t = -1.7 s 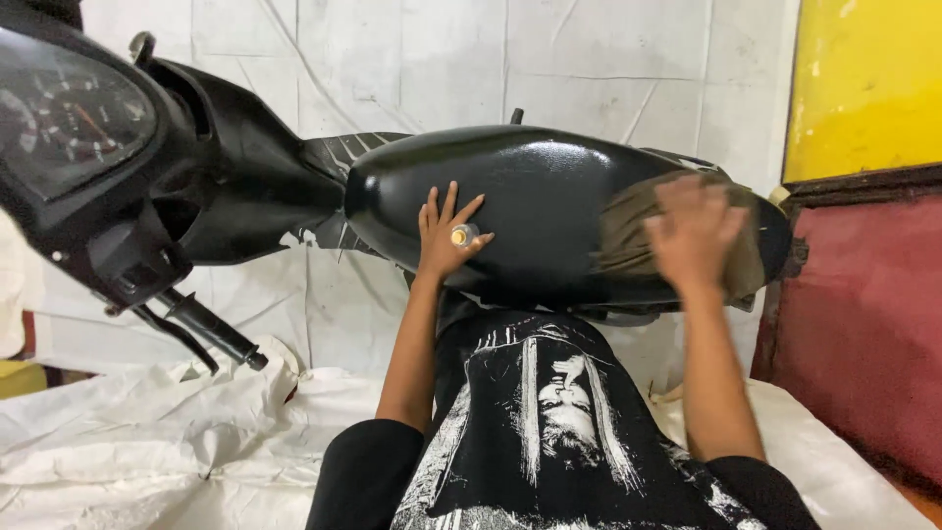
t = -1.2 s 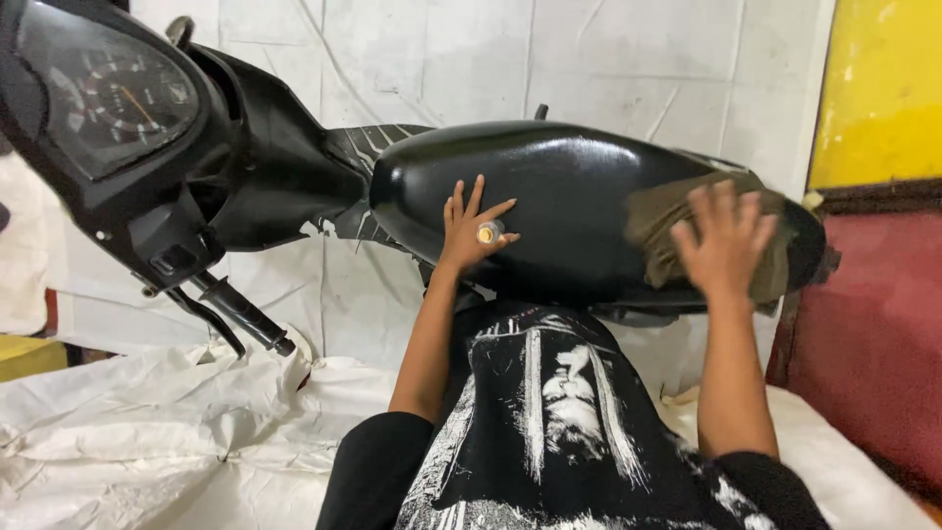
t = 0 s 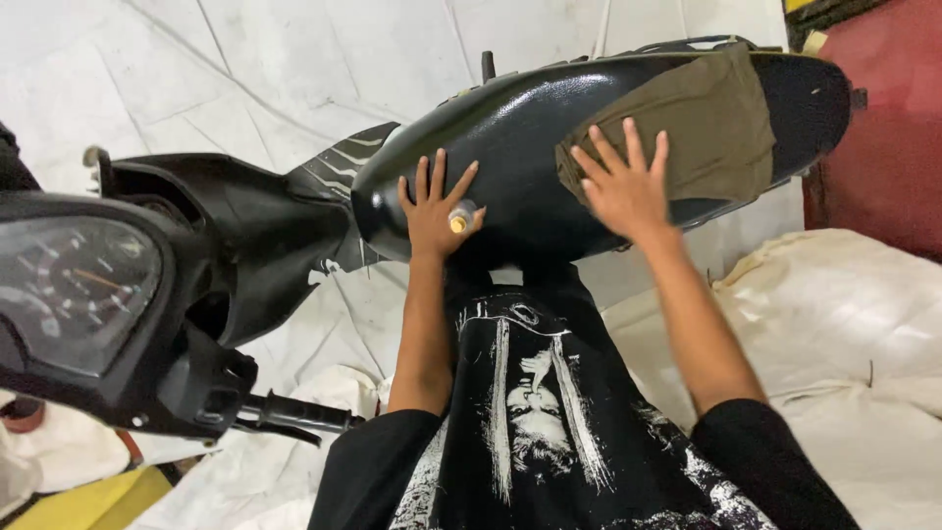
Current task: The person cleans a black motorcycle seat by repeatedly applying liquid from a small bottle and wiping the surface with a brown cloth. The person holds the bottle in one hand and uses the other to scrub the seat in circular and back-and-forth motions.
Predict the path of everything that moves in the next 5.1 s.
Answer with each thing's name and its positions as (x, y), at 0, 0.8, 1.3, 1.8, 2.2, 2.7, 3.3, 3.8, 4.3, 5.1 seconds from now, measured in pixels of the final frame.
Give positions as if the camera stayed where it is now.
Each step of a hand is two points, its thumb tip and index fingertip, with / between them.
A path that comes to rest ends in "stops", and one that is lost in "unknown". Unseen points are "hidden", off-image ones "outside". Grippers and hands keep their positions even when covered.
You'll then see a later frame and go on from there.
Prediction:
brown cloth: (674, 130) (703, 114) (709, 112) (711, 90) (736, 106) (776, 155) (698, 169) (683, 147) (640, 106) (847, 111)
small clear bottle with gold cap: (461, 219) (434, 205) (434, 203) (429, 205) (427, 197) (424, 195) (418, 207) (432, 202) (427, 202) (433, 196)
left hand: (483, 209)/(472, 163) (460, 195)/(441, 149) (461, 191)/(440, 151) (465, 189)/(442, 154) (462, 188)/(443, 148) (462, 191)/(447, 147) (456, 196)/(440, 154) (467, 189)/(446, 153) (464, 191)/(443, 154) (465, 192)/(450, 151)
right hand: (584, 179)/(582, 140) (671, 107)/(694, 70) (665, 95)/(693, 56) (667, 73)/(683, 47) (648, 158)/(654, 125) (680, 201)/(675, 166) (619, 201)/(612, 172) (572, 194)/(572, 155) (552, 144)/(547, 115) (794, 123)/(823, 85)

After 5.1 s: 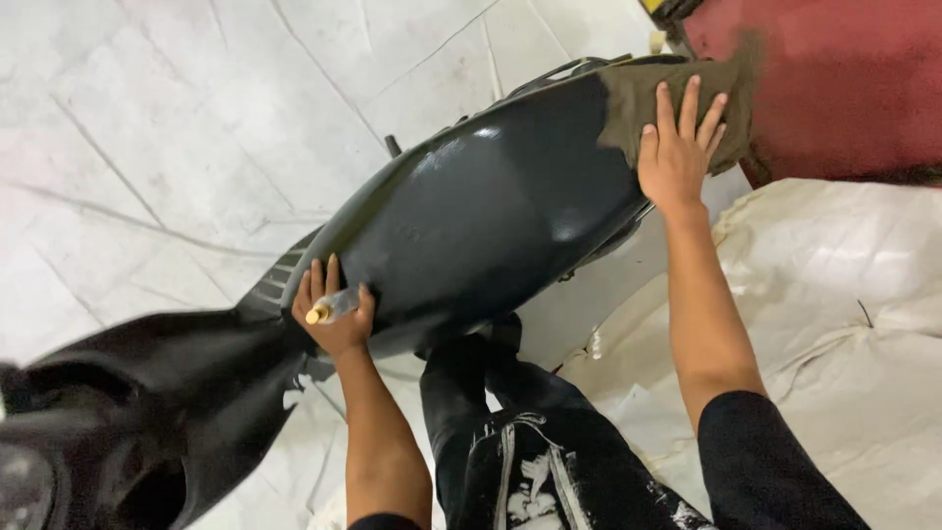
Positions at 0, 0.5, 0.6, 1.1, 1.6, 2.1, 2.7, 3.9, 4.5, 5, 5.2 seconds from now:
brown cloth: (680, 110) (601, 157) (597, 168) (552, 177) (517, 159) (518, 175) (438, 207) (441, 228) (432, 220) (414, 218) (427, 196)
small clear bottle with gold cap: (334, 306) (336, 309) (334, 306) (339, 310) (350, 310) (357, 310) (348, 315) (344, 317) (352, 312) (312, 328) (289, 354)
left hand: (367, 290)/(336, 259) (361, 291)/(327, 267) (361, 291)/(326, 267) (357, 295)/(318, 273) (360, 299)/(319, 275) (366, 295)/(329, 271) (365, 298)/(331, 274) (369, 298)/(335, 273) (370, 291)/(331, 266) (346, 305)/(312, 278) (331, 330)/(308, 311)
right hand: (640, 133)/(650, 94) (578, 167)/(574, 134) (537, 196)/(524, 164) (483, 189)/(470, 156) (501, 159)/(494, 128) (449, 193)/(438, 170) (395, 256)/(376, 236) (382, 279)/(361, 269) (406, 261)/(381, 244) (374, 261)/(356, 243) (388, 216)/(382, 193)

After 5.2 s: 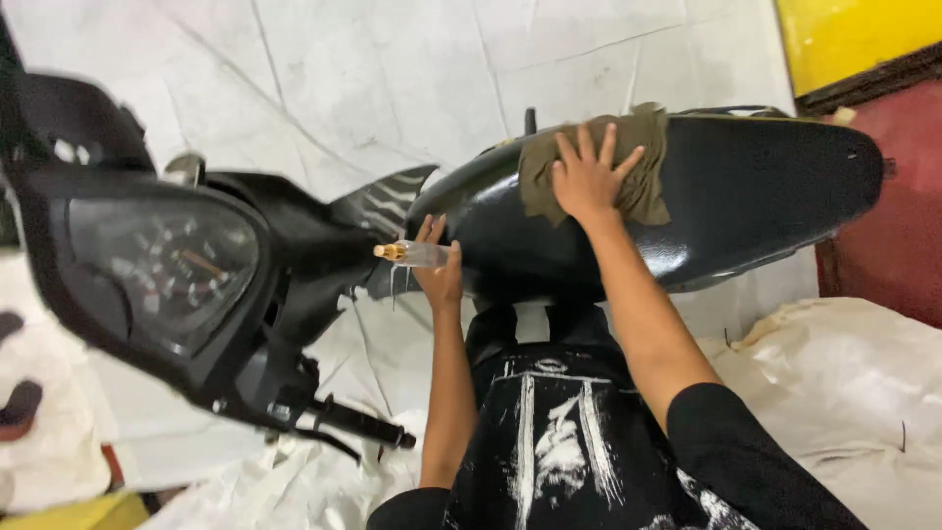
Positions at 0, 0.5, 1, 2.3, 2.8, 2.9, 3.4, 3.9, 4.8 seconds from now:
brown cloth: (595, 168) (521, 170) (489, 204) (686, 232) (717, 212) (699, 232) (712, 221) (706, 219) (726, 191)
small clear bottle with gold cap: (415, 253) (404, 355) (387, 352) (481, 295) (481, 292) (485, 300) (501, 305) (504, 301) (529, 296)
left hand: (461, 249)/(448, 223) (459, 356)/(460, 325) (443, 349)/(441, 322) (511, 320)/(492, 322) (507, 310)/(498, 302) (510, 305)/(499, 299) (519, 302)/(513, 290) (526, 292)/(507, 273) (506, 244)/(546, 271)
right hand: (551, 171)/(553, 149) (484, 173)/(487, 154) (489, 235)/(475, 209) (634, 230)/(650, 202) (667, 210)/(689, 178) (621, 235)/(631, 203) (643, 227)/(651, 197) (643, 222)/(649, 194) (705, 194)/(715, 165)

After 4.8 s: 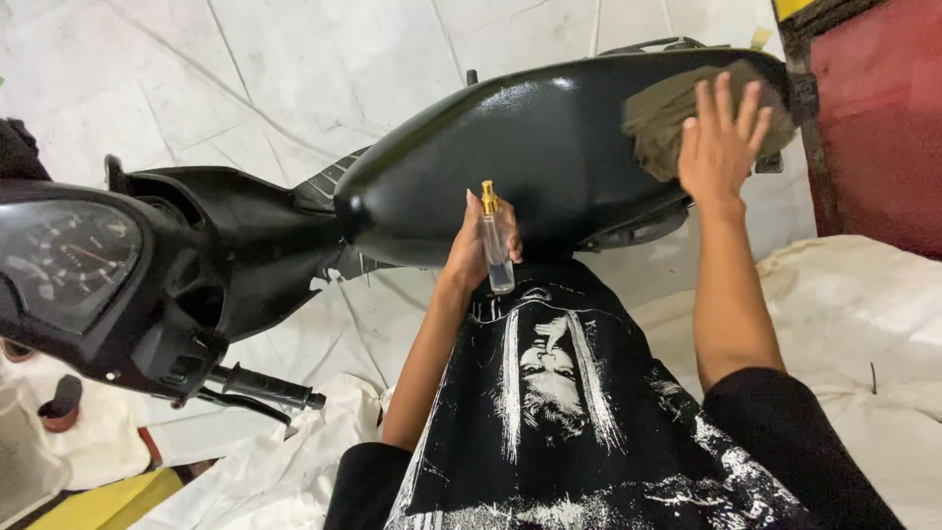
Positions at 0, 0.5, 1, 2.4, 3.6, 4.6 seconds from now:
brown cloth: (701, 121) (671, 129) (635, 148) (504, 151) (519, 135) (656, 163)
small clear bottle with gold cap: (495, 243) (476, 249) hidden (418, 269) (368, 296) (392, 250)
left hand: (465, 191)/(510, 217) (460, 199)/(486, 233) (448, 221)/(466, 251) (434, 264)/(419, 255) (388, 288)/(382, 288) (416, 240)/(403, 242)
right hand: (679, 127)/(687, 94) (648, 141)/(652, 111) (609, 157)/(605, 127) (468, 210)/(444, 192) (482, 173)/(487, 135) (629, 168)/(656, 134)

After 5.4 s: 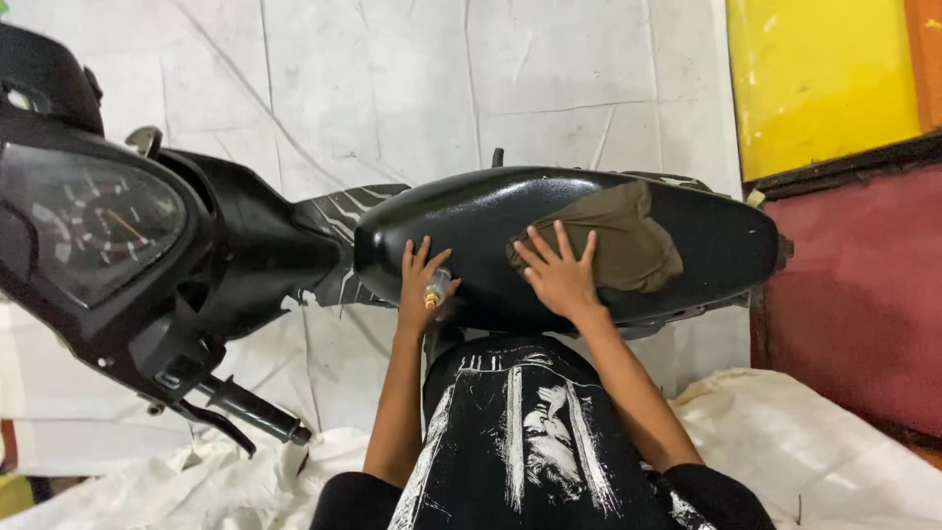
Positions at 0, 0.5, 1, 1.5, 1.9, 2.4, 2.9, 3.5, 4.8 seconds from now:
brown cloth: (606, 238) (585, 220) (550, 214) (545, 207) (517, 194) (423, 218) (406, 228) (552, 184) (652, 289)
small clear bottle with gold cap: (437, 287) (434, 283) (426, 280) (422, 282) (412, 284) (354, 338) (336, 346) (355, 347) (400, 321)
left hand: (461, 282)/(451, 253) (461, 280)/(447, 254) (460, 280)/(445, 265) (454, 278)/(439, 268) (446, 275)/(431, 268) (386, 307)/(375, 312) (371, 324)/(360, 327) (394, 327)/(381, 329) (436, 313)/(423, 311)
right hand: (534, 268)/(523, 243) (515, 250)/(503, 223) (481, 243)/(473, 217) (471, 219)/(469, 193) (485, 186)/(501, 171) (397, 234)/(392, 208) (386, 239)/(385, 213) (512, 197)/(522, 172) (592, 272)/(605, 248)

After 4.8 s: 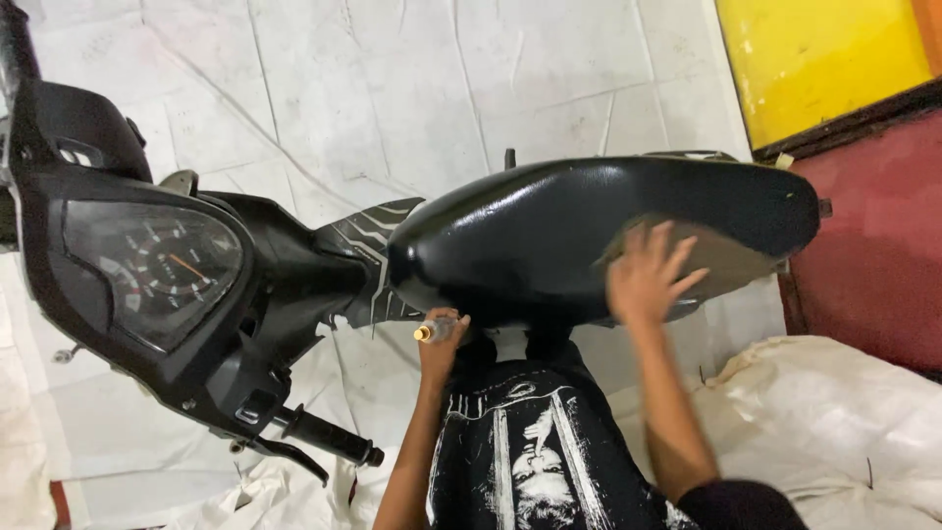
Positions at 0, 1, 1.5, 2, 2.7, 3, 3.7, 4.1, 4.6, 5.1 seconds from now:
brown cloth: (686, 265) (642, 250) (623, 247) (655, 243) (675, 258) (708, 233) (703, 264) (730, 229) (719, 223) (716, 230)
small clear bottle with gold cap: (436, 330) (427, 315) (430, 314) (432, 310) (484, 282) (502, 276) stops
left hand: (470, 317)/(456, 316) (461, 308)/(446, 304) (463, 306)/(449, 304) (465, 303)/(451, 300) (521, 281)/(501, 266) (532, 279)/(511, 260) (519, 275)/(494, 269) (516, 274)/(489, 271) stops
right hand: (621, 256)/(632, 230) (607, 250)/(623, 220) (584, 246)/(595, 216) (617, 239)/(638, 207) (604, 257)/(611, 229) (685, 236)/(709, 204) (631, 269)/(627, 238) (682, 227)/(694, 194) (686, 221)/(695, 193) (673, 226)/(691, 198)

